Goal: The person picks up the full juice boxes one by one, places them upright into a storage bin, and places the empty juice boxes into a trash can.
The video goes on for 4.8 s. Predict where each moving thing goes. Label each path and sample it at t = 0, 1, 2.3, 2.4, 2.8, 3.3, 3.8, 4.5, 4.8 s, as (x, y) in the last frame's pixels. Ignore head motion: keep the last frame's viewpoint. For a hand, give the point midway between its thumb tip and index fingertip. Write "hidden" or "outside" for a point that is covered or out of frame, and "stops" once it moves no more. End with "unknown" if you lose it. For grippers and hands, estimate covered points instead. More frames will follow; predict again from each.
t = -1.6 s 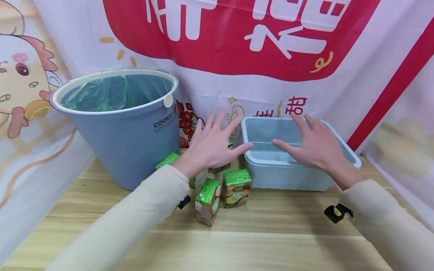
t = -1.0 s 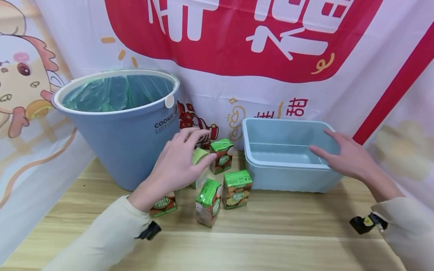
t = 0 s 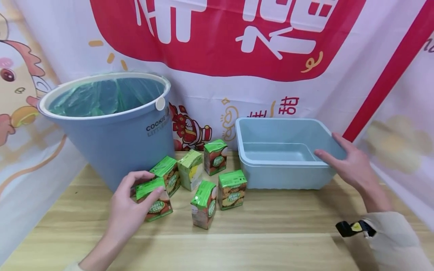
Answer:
green and red juice box: (155, 199) (154, 200) (170, 161) (174, 158) (199, 142) (225, 131) (243, 123) (268, 129) (271, 136)
left hand: (157, 179) (152, 191) (166, 147) (172, 144) (196, 130) (222, 117) (239, 106) (263, 113) (269, 119)

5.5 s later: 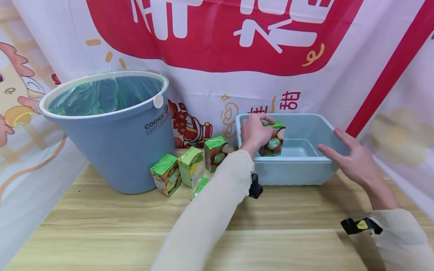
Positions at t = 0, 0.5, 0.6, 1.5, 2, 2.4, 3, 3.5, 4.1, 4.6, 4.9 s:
green and red juice box: (200, 190) (200, 190) (200, 190) (200, 190) (200, 190) (200, 190) (200, 190) (200, 190) (204, 202) stops
left hand: (272, 127) (274, 135) (274, 136) (271, 132) (274, 121) (261, 114) (221, 140) (210, 174) (204, 195) (203, 199) (202, 200)

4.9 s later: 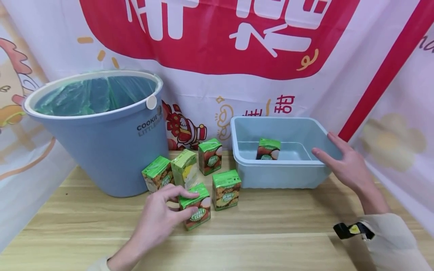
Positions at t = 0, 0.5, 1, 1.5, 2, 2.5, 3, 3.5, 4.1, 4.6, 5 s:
green and red juice box: (196, 206) (194, 205) (192, 178) (206, 151) (230, 127) (246, 120) (260, 135) (266, 142) (267, 149) (264, 153) (263, 155)
left hand: (196, 203) (193, 199) (189, 169) (205, 140) (228, 114) (245, 108) (258, 121) (265, 128) (267, 140) (264, 145) (263, 148)

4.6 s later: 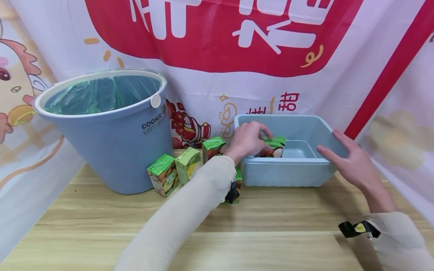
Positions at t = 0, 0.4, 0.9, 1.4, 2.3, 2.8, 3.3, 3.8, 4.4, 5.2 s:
yellow-green juice box: (189, 165) (189, 165) (189, 165) (189, 165) (189, 165) (189, 165) (189, 165) (189, 165) (193, 164) (196, 173)
left hand: (268, 143) (266, 146) (268, 145) (269, 141) (232, 149) (197, 159) (191, 159) (189, 158) (193, 163) (195, 168)

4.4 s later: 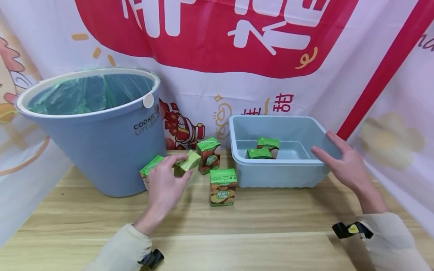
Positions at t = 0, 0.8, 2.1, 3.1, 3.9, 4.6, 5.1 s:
yellow-green juice box: (188, 166) (192, 175) (194, 164) (227, 120) (250, 114) (251, 122) (254, 131)
left hand: (187, 164) (190, 169) (191, 155) (223, 105) (247, 101) (248, 111) (251, 121)

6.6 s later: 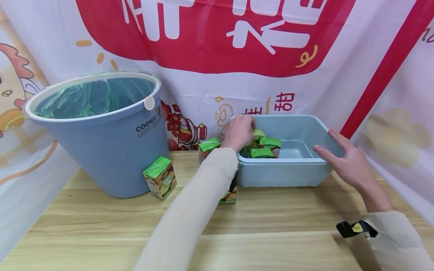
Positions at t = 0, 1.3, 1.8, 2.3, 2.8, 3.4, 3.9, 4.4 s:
left hand: (250, 132) (254, 122) (228, 106) (167, 109) (95, 109) (84, 109) stops
right hand: (319, 138) (320, 138) (320, 138) (320, 138) (320, 138) (320, 137) (301, 126) (247, 155)

